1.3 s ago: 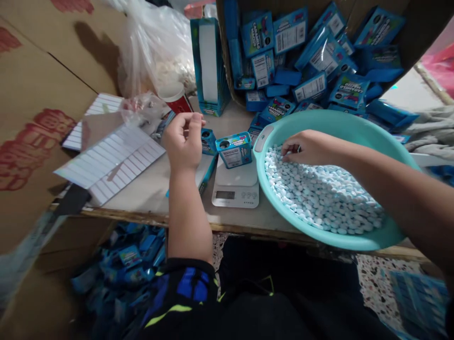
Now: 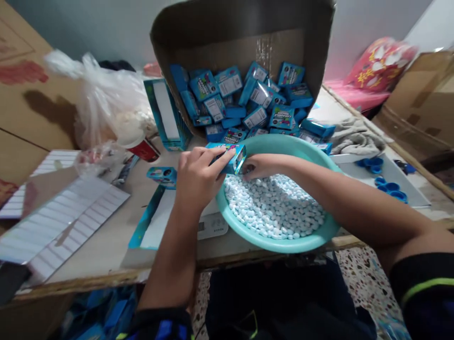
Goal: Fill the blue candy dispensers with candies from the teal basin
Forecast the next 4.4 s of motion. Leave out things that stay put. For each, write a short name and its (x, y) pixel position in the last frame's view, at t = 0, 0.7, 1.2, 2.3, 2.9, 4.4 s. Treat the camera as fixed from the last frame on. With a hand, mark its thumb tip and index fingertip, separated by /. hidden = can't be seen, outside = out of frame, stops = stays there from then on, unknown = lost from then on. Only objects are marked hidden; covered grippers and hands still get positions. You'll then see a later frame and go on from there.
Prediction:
blue candy dispenser: (227, 157) (210, 161) (206, 160) (196, 192) (196, 192) (209, 158)
left hand: (220, 172)/(233, 156) (209, 174)/(225, 159) (208, 172)/(226, 163) (130, 157)/(143, 156) (144, 162)/(156, 160) (212, 175)/(219, 166)

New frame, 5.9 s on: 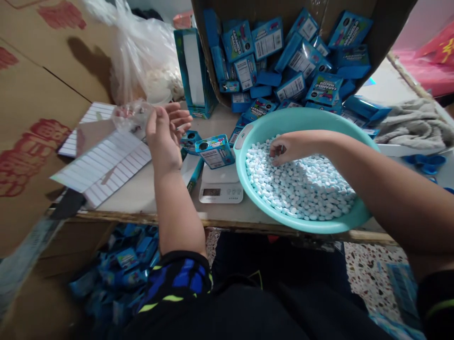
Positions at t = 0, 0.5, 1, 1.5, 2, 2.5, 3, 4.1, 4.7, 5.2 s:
left hand: (159, 106)/(174, 107) (185, 112)/(187, 107) (214, 150)/(192, 107) (211, 148)/(205, 120) (280, 180)/(276, 179) (281, 186)/(283, 184) (283, 179)/(289, 176) (197, 144)/(203, 134) (188, 149)/(205, 145) (302, 184)/(308, 177)
right hand: (271, 165)/(272, 160) (274, 162)/(272, 160) (271, 161)/(271, 159) (270, 165)/(271, 162) (280, 153)/(280, 154) (286, 149)/(285, 150) (290, 143)/(288, 145) (289, 147)/(283, 146) stops

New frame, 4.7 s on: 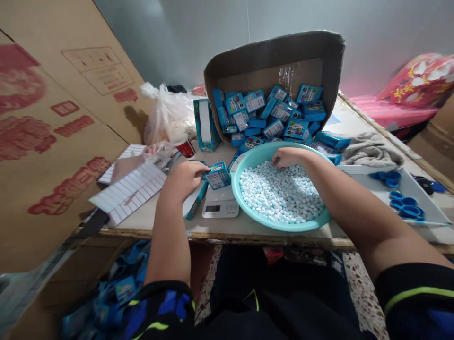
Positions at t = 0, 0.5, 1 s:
left hand: (199, 174)/(211, 171) (283, 197)/(288, 192) (243, 178)/(249, 167)

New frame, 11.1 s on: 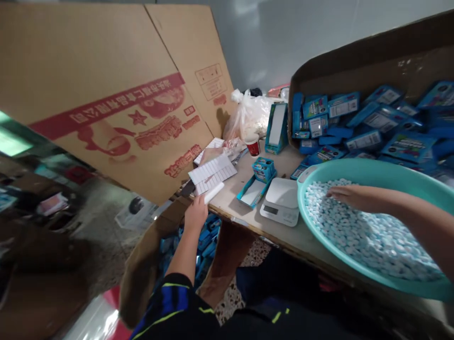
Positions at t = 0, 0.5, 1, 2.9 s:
white power bank: (214, 193) (221, 193) (218, 189) (219, 201)
left hand: (205, 204)/(203, 196) (220, 205)/(217, 197) (206, 192)/(208, 189) (212, 209)/(211, 203)
right hand: (332, 196)/(326, 202) (330, 192)/(327, 198) (334, 203)/(333, 197) (336, 204)/(337, 201)

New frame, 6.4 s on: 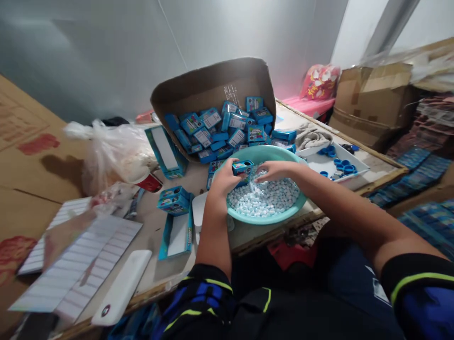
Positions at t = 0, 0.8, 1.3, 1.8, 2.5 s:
blue candy dispenser: (242, 170) (237, 161) (241, 163) (239, 167) (240, 166)
handful of pale blue candies: hidden hidden hidden (258, 180) (244, 141)
left hand: (246, 177)/(240, 162) (244, 168)/(234, 158) (246, 170)/(234, 155) (247, 174)/(235, 156) (247, 175)/(244, 165)
right hand: (256, 182)/(257, 176) (257, 196)/(250, 179) (265, 215)/(251, 192) (254, 191)/(255, 185) (233, 133)/(242, 135)

